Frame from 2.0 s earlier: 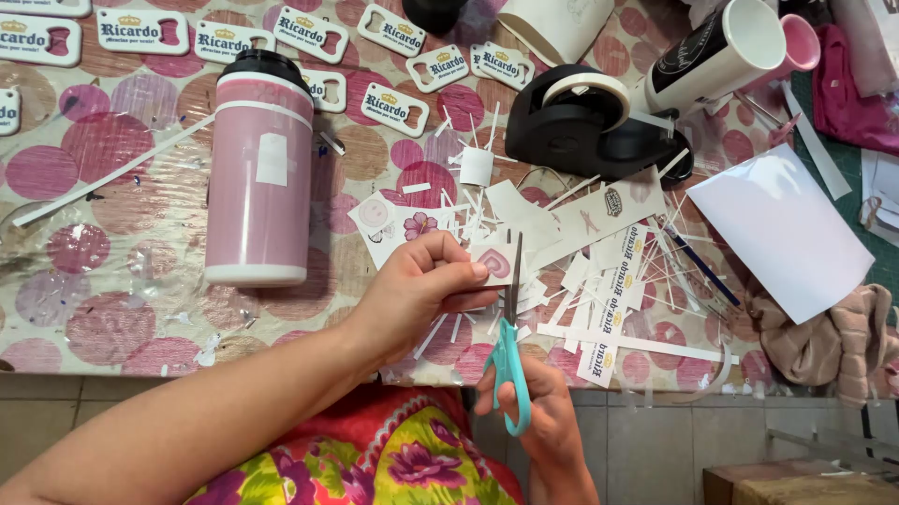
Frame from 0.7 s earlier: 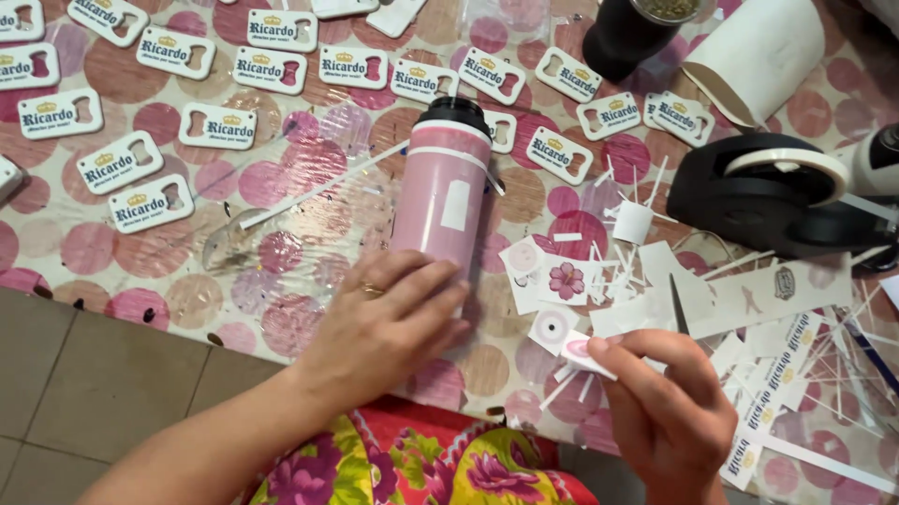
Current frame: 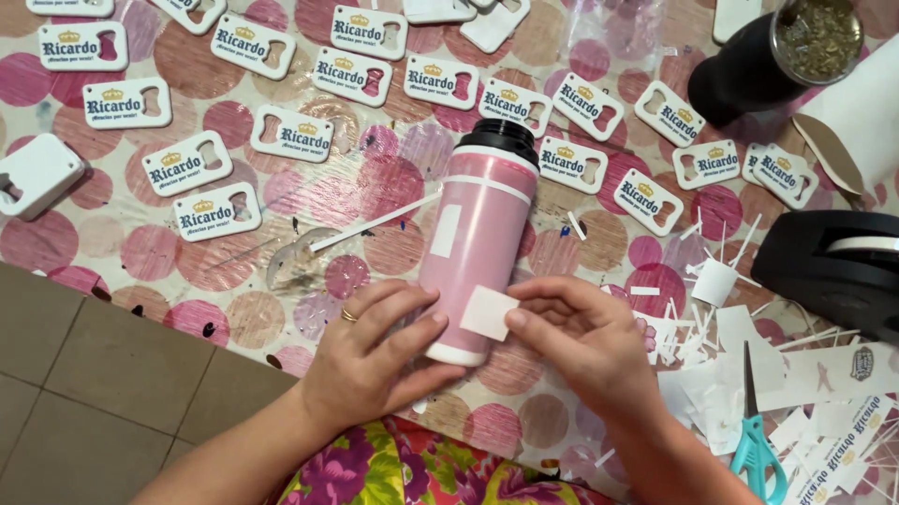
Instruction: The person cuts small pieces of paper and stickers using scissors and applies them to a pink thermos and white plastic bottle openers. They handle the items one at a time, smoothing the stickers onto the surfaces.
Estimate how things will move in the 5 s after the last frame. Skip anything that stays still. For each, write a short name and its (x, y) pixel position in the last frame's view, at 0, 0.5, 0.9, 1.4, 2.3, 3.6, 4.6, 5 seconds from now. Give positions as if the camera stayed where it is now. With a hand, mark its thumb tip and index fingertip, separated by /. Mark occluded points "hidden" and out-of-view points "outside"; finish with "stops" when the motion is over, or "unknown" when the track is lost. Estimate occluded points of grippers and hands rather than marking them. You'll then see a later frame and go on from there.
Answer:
pink thermos: (478, 241) (476, 243) (478, 243) (473, 235) (487, 233) (484, 232) (514, 233) (514, 233)
paper square with pink heart print: (489, 311) (480, 309) (479, 306) (739, 311) hidden hidden hidden hidden
paper cutout with round eye print: (618, 379) (618, 379) (618, 379) (618, 379) (613, 368) (483, 299) (625, 403) (646, 391)
left hand: (462, 370)/(441, 318) (458, 371)/(439, 317) (461, 370)/(441, 315) (461, 370)/(446, 323) (497, 363)/(487, 348) (466, 350)/(466, 319) (642, 417)/(633, 415) (663, 406)/(641, 412)
right hand: (511, 325)/(509, 296) (500, 311)/(512, 289) (498, 309)/(516, 289) (762, 320)/(780, 300) (643, 402)/(638, 393) (511, 287)/(513, 276) (755, 459)/(765, 452) (776, 480)/(784, 471)

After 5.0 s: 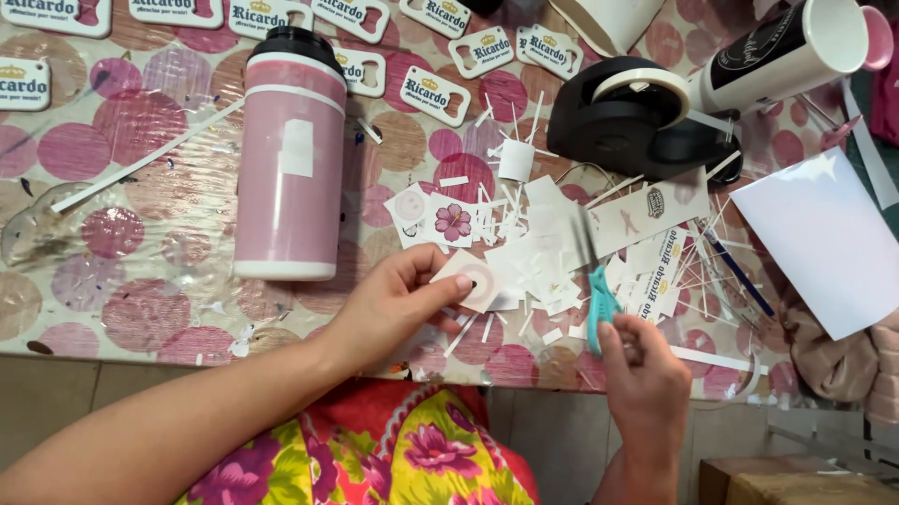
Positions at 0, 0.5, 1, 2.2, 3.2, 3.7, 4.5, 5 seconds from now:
teal-handled scissors: (597, 283) (521, 351) (524, 353) (523, 361) stops
paper cutout with round eye print: (471, 282) (495, 298) (499, 300) (496, 316) stops
left hand: (467, 282)/(451, 294) (493, 296)/(465, 303) (497, 296)/(471, 303) (504, 319)/(492, 327) (499, 320)/(459, 325) (498, 321)/(468, 326) (499, 310)/(480, 318) (505, 327)/(481, 334)
right hand: (605, 329)/(614, 322) (524, 403)/(497, 395) (523, 401)/(504, 412) (519, 407)/(506, 405) (514, 409)/(506, 409) (519, 412)/(507, 411) (514, 412)/(514, 420) (521, 409)/(517, 418)

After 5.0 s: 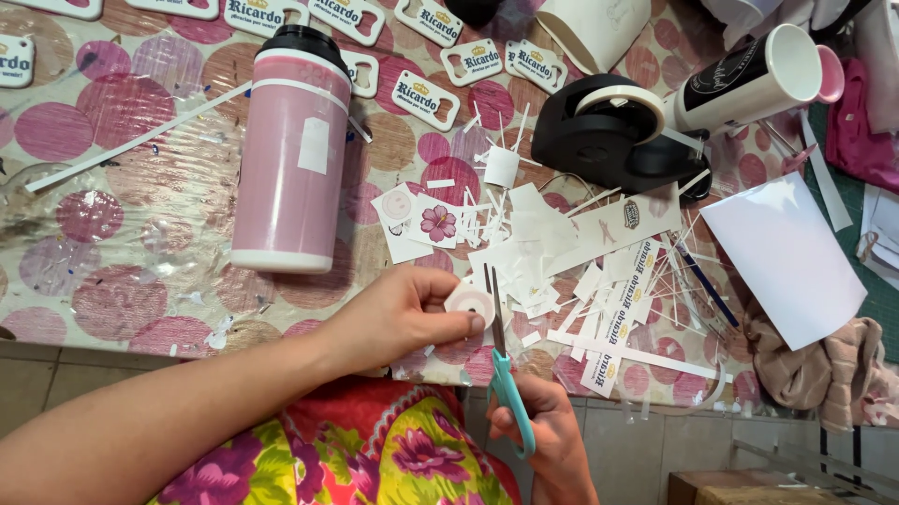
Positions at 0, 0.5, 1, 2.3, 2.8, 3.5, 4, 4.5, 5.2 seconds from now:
teal-handled scissors: (501, 362) (501, 361) (503, 363) (498, 371) (499, 371) (497, 372) (507, 369) (523, 311) (523, 311)
paper cutout with round eye print: (471, 309) (473, 309) (475, 301) (468, 326) (467, 318) (468, 332) (469, 321) hidden hidden
left hand: (484, 325)/(460, 331) (481, 324)/(435, 326) (476, 309)/(460, 322) (464, 331)/(447, 335) (468, 314)/(446, 325) (468, 329)/(449, 333) (471, 315)/(452, 326) (608, 170)/(584, 171) (635, 175)/(630, 170)
right hand: (497, 408)/(492, 419) (497, 409)/(490, 413) (496, 408)/(493, 417) (494, 419)/(492, 426) (493, 416)/(494, 424) (495, 419)/(497, 429) (499, 414)/(505, 421) (688, 205)/(684, 230) (717, 156)/(724, 173)

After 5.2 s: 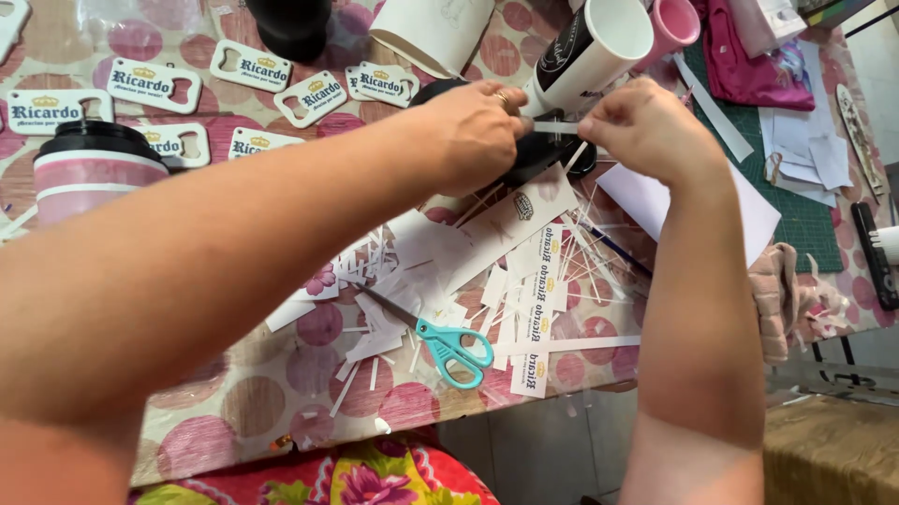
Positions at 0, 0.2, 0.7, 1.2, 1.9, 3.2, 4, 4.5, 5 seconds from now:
pink thermos: (95, 182) (95, 182) (95, 182) (117, 252) (27, 269) (14, 266) (29, 261) (18, 261) (13, 259)
paper cutout with round eye print: hidden hidden hidden (328, 288) (120, 326) (27, 336) (40, 329) (21, 329) (27, 329)
small piece of tape: (558, 128) (550, 129) (482, 154) (365, 194) (141, 222) (99, 294) (64, 319) (57, 322) (51, 325)
left hand: (502, 167)/(502, 161) (511, 163)/(505, 157) (531, 210)/(500, 205) (137, 362)/(144, 304) (14, 416)/outside (7, 417)/(3, 358) (31, 411)/(5, 353) (16, 409)/outside (6, 402)/outside
right hand: (580, 126)/(594, 141) (566, 131)/(566, 141) (520, 166)/(502, 130) (349, 282)/(369, 197) (140, 312)/(149, 231) (109, 291)/(96, 285) (81, 321)/(90, 269) (77, 321)/(84, 269) (64, 321)/(71, 271)

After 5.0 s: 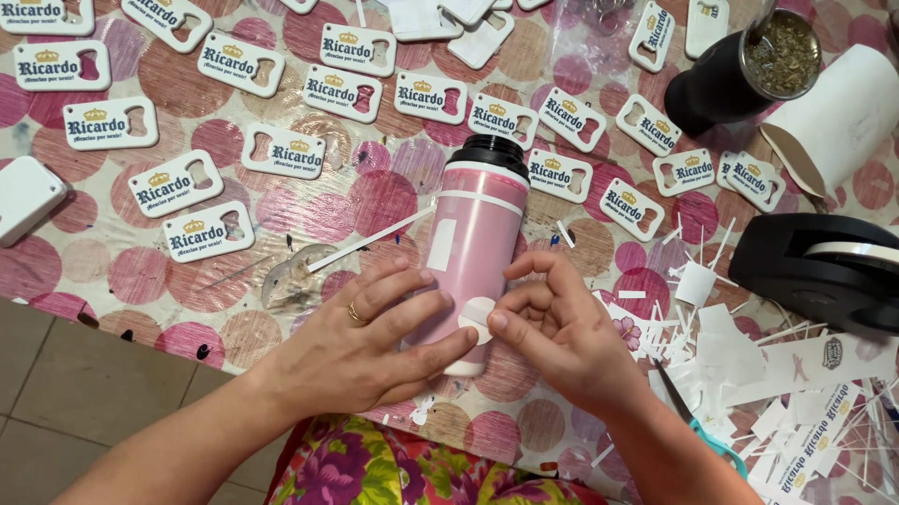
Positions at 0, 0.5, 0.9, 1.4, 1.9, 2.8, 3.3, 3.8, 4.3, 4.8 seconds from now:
pink thermos: (472, 252) (473, 251) (468, 253) (466, 248) (468, 264) outside outside outside hidden hidden
stack of blank white bottle openers: (27, 199) (27, 199) (27, 199) (27, 199) (27, 199) (27, 199) (27, 199) (25, 194) (353, 305) (528, 391)
left hand: (453, 373)/(468, 335) (456, 380)/(478, 330) (452, 377)/(469, 333) (438, 375)/(459, 336) (431, 369)/(441, 316) (90, 179)/outside outside (41, 231)/outside (333, 351)/(311, 290) (512, 420)/(524, 380)
right hand: (496, 322)/(505, 279) (491, 319)/(502, 282) (487, 317)/(508, 287) (490, 325)/(507, 305) (510, 304)/(518, 242) (510, 380)/(559, 268) (645, 281)/(614, 282) (694, 319)/(637, 321) (767, 471)/(868, 458) (704, 484)/(730, 464)

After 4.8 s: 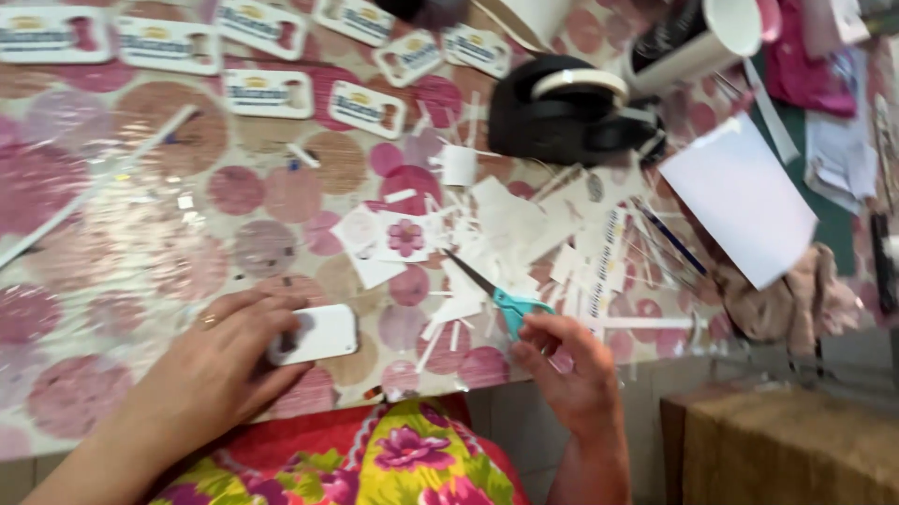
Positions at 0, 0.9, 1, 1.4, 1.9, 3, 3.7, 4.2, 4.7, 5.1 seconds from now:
teal-handled scissors: (506, 300) (506, 300) (506, 300) (506, 300) (515, 316) (530, 327) (495, 365) stops
stack of blank white bottle openers: (315, 334) (321, 330) (323, 330) (317, 362) stops
paper strip with Ricardo logos: (603, 264) (628, 268) (649, 258) (850, 244) (522, 270) (436, 215) (441, 210) (442, 205) (439, 204) (452, 217)
left hand: (311, 370)/(304, 324) (309, 377)/(303, 313) (311, 378)/(306, 315) (383, 384)/(389, 332) (473, 328)/(499, 309) (436, 259)/(444, 200) (442, 283)/(457, 207) (440, 283)/(457, 205) (438, 281)/(454, 207) (443, 297)/(466, 223)
right hand: (522, 345)/(533, 317) (641, 238)/(649, 225) (667, 232)/(672, 222) (841, 260)/(860, 263) (544, 359)/(557, 340) (515, 389)/(515, 368) (488, 427)/(473, 413) (486, 424)/(469, 409) (479, 418)/(467, 416) (476, 413)/(467, 413)

